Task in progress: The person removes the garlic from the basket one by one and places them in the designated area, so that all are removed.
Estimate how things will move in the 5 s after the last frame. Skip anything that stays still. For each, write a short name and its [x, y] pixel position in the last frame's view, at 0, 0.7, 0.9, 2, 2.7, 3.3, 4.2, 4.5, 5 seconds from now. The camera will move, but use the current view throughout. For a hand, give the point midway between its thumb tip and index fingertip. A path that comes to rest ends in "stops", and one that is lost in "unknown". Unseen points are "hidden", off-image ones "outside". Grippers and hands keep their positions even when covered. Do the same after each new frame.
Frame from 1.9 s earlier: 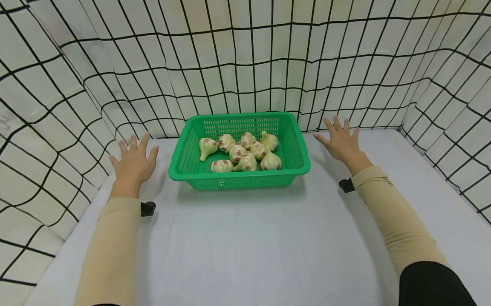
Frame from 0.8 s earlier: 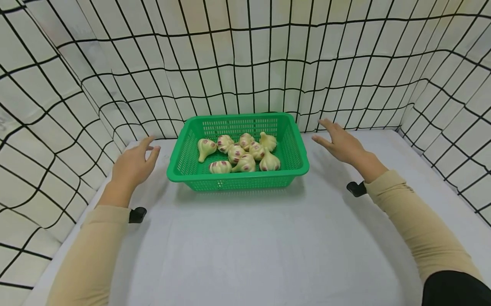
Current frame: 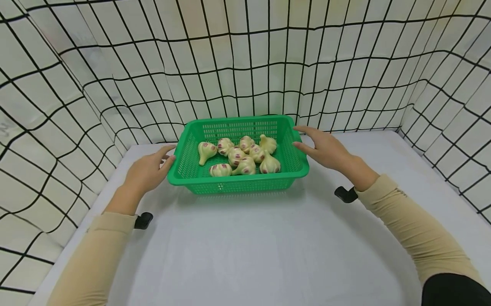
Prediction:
garlic bulb: [270, 165] [270, 165] [270, 165] [267, 165] [268, 160] [275, 151] [299, 138] [309, 134] [323, 135]
right hand: [284, 137] [260, 150] [256, 150] [258, 166] [258, 161] [264, 152] [290, 140] [301, 138] [314, 137]

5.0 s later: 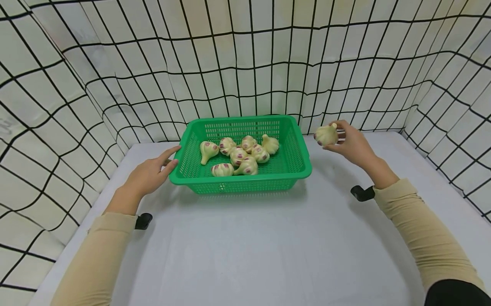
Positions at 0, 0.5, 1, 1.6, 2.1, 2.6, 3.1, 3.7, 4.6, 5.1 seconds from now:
garlic bulb: [326, 135] [336, 138] [345, 140] [354, 143] stops
right hand: [317, 138] [327, 139] [335, 140] [345, 142] [350, 143] [351, 145] [355, 142] [351, 135] [318, 125] [293, 120]

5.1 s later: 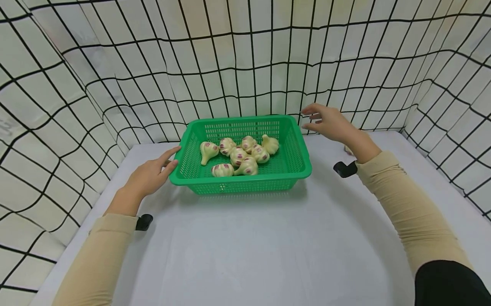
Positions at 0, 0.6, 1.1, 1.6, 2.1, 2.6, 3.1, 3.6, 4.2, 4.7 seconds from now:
garlic bulb: [270, 145] [270, 145] [270, 145] [270, 145] [270, 147] [269, 148] [267, 148] [268, 143] [274, 134] [286, 129]
right hand: [293, 120] [271, 121] [257, 130] [256, 137] [257, 144] [257, 146] [257, 147] [258, 141] [263, 132] [275, 127]

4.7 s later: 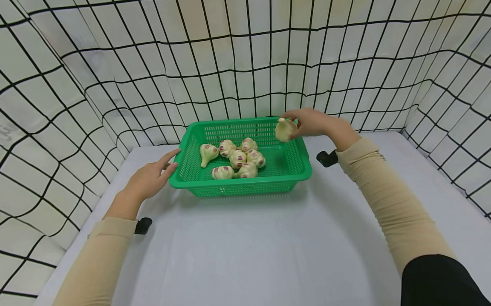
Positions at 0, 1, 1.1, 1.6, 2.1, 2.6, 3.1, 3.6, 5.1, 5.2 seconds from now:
garlic bulb: [285, 130] [330, 137] [334, 138] [358, 139] [380, 141] [383, 145] [380, 148] [378, 149] stops
right hand: [275, 129] [319, 136] [323, 138] [347, 138] [369, 138] [374, 142] [372, 144] [370, 146] [381, 139] [378, 136]

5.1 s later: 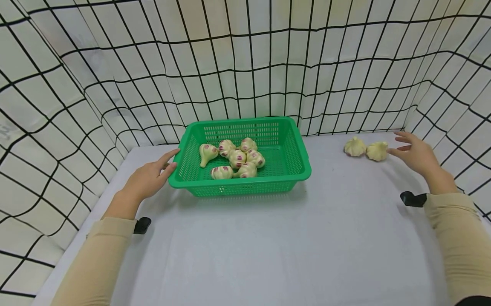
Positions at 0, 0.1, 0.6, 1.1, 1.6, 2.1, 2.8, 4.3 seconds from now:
right hand: [380, 139] [377, 136] [352, 129] [322, 136] [291, 142] [261, 151] [239, 160] [237, 165]

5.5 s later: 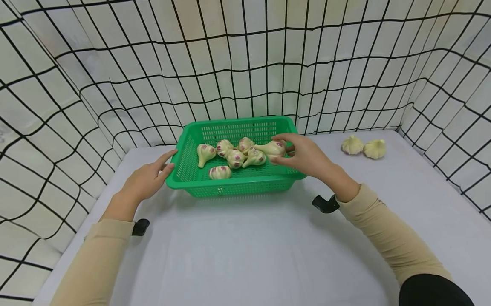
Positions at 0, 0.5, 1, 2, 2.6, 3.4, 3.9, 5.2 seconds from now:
long-stemmed garlic bulb: [274, 150] [293, 143] [318, 136] [373, 131] [402, 139] [405, 143] [399, 149] [398, 150]
right hand: [263, 150] [283, 144] [308, 136] [365, 131] [392, 136] [393, 140] [389, 147] [397, 147]

